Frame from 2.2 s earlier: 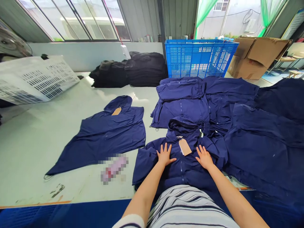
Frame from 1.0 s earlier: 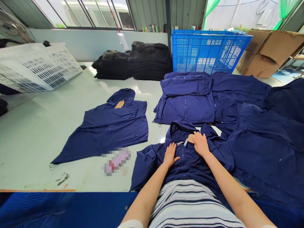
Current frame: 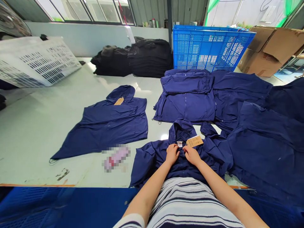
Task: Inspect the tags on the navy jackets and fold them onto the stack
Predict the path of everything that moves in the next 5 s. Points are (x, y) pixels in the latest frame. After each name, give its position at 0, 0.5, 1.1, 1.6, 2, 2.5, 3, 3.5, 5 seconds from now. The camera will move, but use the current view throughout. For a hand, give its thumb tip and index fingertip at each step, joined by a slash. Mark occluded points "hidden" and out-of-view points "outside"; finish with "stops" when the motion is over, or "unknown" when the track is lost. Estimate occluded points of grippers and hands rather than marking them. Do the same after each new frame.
left hand: (178, 151)/(180, 148) (178, 153)/(179, 149) (178, 152)/(178, 151) (179, 145)/(179, 147) (178, 146)/(178, 147) (177, 145)/(178, 146) (172, 141)/(173, 137) (179, 161)/(178, 148) (175, 157)/(171, 144)
right hand: (186, 153)/(182, 150) (181, 145)/(183, 144) (182, 145)/(183, 146) (182, 146)/(183, 147) (182, 146)/(183, 148) (184, 147)/(183, 146) (191, 143)/(188, 140) (199, 137)/(200, 132) (191, 151)/(189, 142)

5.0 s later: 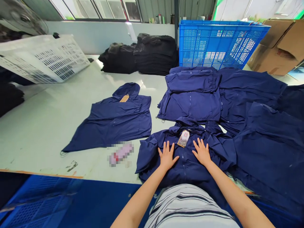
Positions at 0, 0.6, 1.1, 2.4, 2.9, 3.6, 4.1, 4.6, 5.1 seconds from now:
left hand: (178, 156)/(174, 143) (170, 152)/(173, 146) (150, 151)/(144, 143) unknown
right hand: (193, 151)/(192, 142) (193, 153)/(192, 146) (178, 161)/(177, 153) (179, 160)/(178, 154) (212, 151)/(208, 148) (214, 146)/(213, 138) (212, 143)/(210, 139) unknown

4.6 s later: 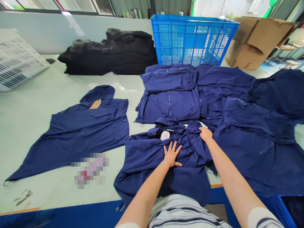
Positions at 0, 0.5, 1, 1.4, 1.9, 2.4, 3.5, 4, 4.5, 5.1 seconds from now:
navy hooded jacket: (166, 161) (166, 165) (164, 169) (167, 167) (166, 167) (167, 166) (170, 155) (170, 158) (166, 160) (165, 153)
left hand: (181, 167)/(181, 146) (182, 160)/(181, 148) (146, 150)/(146, 151) (132, 154)/(129, 154) (132, 156)/(127, 155) (153, 159)/(151, 149) (157, 147)/(157, 137) (151, 170)/(152, 162) (148, 187)/(152, 176) (138, 168)/(144, 166)

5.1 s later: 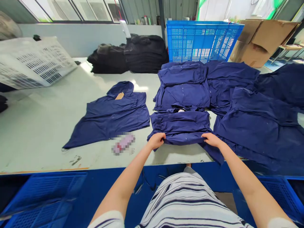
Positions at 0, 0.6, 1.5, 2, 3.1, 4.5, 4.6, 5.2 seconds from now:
navy hooded jacket: (181, 130) (182, 126) (181, 140) (180, 140) (181, 139) (180, 137) stops
left hand: (161, 140)/(165, 139) (174, 140)/(175, 129) (173, 141)/(172, 139) (172, 145)/(171, 139) (166, 122)/(165, 114) (179, 126)/(179, 123) (179, 126)/(179, 123) (179, 127)/(180, 125)
right hand: (205, 140)/(201, 138) (197, 136)/(194, 127) (195, 140)/(193, 137) (199, 143)/(197, 139) (195, 122)/(196, 114) (183, 124)/(182, 120) (183, 124)/(182, 121) (182, 116)/(183, 113)

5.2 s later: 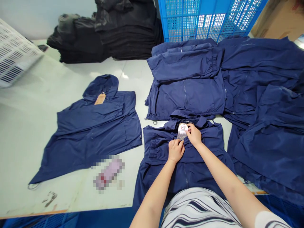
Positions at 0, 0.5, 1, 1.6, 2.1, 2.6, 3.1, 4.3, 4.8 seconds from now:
navy hooded jacket: (184, 161) (185, 161) (183, 158) (182, 157) (184, 156) (224, 157) (274, 140) (258, 131) (258, 131)
left hand: (183, 145)/(184, 141) (182, 146)/(183, 143) (179, 137)/(179, 131) (162, 141)/(163, 139) (170, 152)/(175, 144) (265, 170)/(273, 166) outside (221, 138)/(222, 130) (152, 162)/(155, 158)
right hand: (187, 130)/(187, 125) (189, 127)/(190, 125) (205, 128)/(200, 124) (205, 140)/(204, 136) (241, 164)/(235, 156) outside outside (252, 134)/(247, 125) (176, 154)/(174, 150)

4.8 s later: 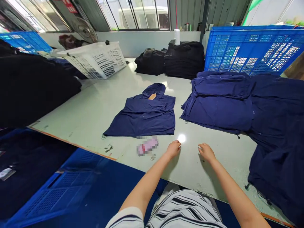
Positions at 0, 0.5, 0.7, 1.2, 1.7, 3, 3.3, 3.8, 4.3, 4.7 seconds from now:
navy hooded jacket: (146, 115) (146, 115) (144, 115) (145, 114) (179, 129) (205, 153) (210, 157) (214, 158) (211, 157) (217, 158)
left hand: (180, 148)/(182, 147) (172, 134)/(166, 126) (170, 131)/(166, 126) (164, 112)/(168, 109) (175, 133)/(176, 127) (197, 151)/(194, 139) (202, 156)/(202, 145) (207, 154)/(207, 141) unknown
right hand: (200, 149)/(198, 146) (198, 151)/(197, 145) (199, 152)/(196, 144) (197, 148)/(197, 144) (205, 129)/(206, 129) (226, 152)/(228, 146) (233, 169)/(235, 162) (219, 151)/(215, 151) (212, 161)/(209, 153) (266, 145)/(268, 139)

